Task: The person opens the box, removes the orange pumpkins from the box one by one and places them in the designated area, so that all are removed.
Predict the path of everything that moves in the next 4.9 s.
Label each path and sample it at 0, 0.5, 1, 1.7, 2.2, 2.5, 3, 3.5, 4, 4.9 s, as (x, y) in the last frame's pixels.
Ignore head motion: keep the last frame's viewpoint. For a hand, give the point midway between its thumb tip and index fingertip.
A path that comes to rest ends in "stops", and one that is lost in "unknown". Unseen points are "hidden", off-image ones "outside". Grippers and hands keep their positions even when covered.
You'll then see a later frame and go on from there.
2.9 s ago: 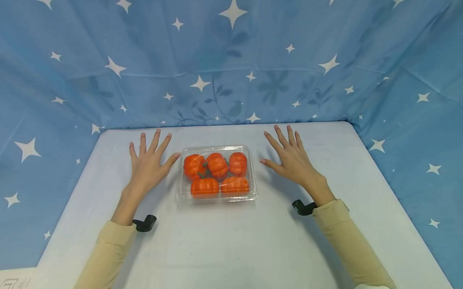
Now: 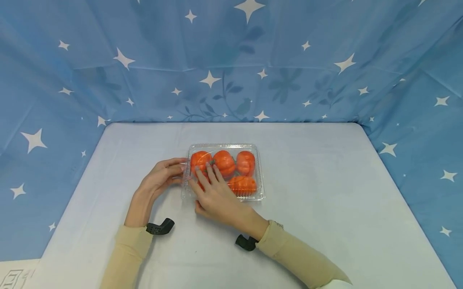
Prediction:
right hand: (196, 189) (198, 188) (197, 186) (199, 187) (209, 188) (218, 188) (231, 189) (243, 190) (256, 182) (259, 184)

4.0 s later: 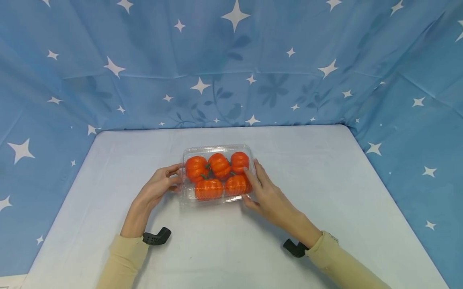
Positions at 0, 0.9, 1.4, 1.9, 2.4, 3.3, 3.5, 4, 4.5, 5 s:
right hand: (248, 184) (251, 186) (252, 176) (255, 150) (255, 136) (251, 129) (251, 127) (249, 131) (249, 141) (247, 146)

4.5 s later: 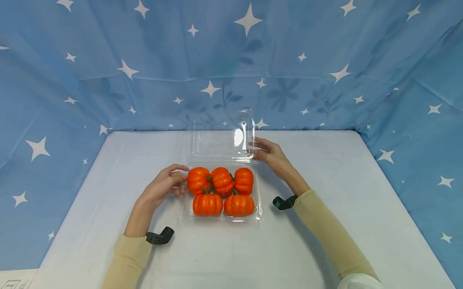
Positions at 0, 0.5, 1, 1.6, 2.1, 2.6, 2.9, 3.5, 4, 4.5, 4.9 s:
right hand: (257, 145) (255, 149) (255, 151) (259, 156) (258, 162) (251, 171) (248, 175) stops

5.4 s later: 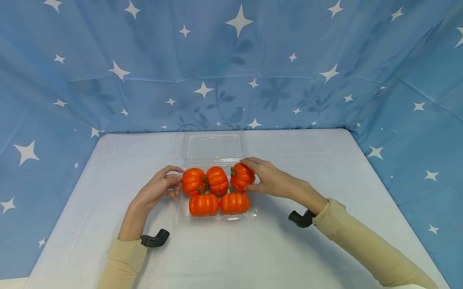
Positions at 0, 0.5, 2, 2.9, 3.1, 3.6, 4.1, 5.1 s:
small orange pumpkin: (242, 177) (245, 175) (251, 160) (258, 149) (259, 148) (264, 146) stops
right hand: (245, 176) (250, 175) (262, 162) (268, 153) (270, 151) (274, 149) stops

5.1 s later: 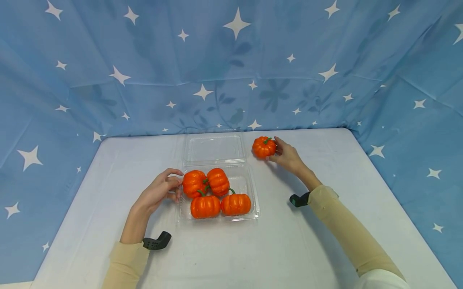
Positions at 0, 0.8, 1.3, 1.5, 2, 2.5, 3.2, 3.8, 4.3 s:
right hand: (274, 148) (281, 153) (265, 169) (257, 176) (244, 189) (236, 198) (238, 207) (235, 207) (232, 205)

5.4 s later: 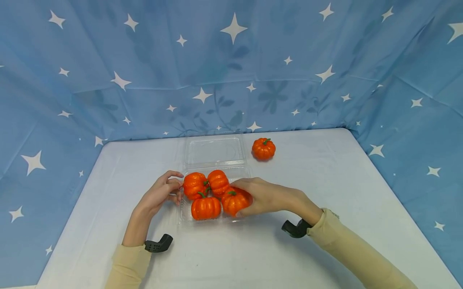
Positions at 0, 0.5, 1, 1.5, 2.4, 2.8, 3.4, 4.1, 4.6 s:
small orange pumpkin: (236, 201) (238, 195) (242, 185) (252, 174) (271, 167) (280, 164) (289, 157) (288, 153) (287, 152)
right hand: (237, 202) (239, 196) (245, 185) (255, 175) (274, 167) (283, 164) (293, 156) (292, 152) (291, 151)

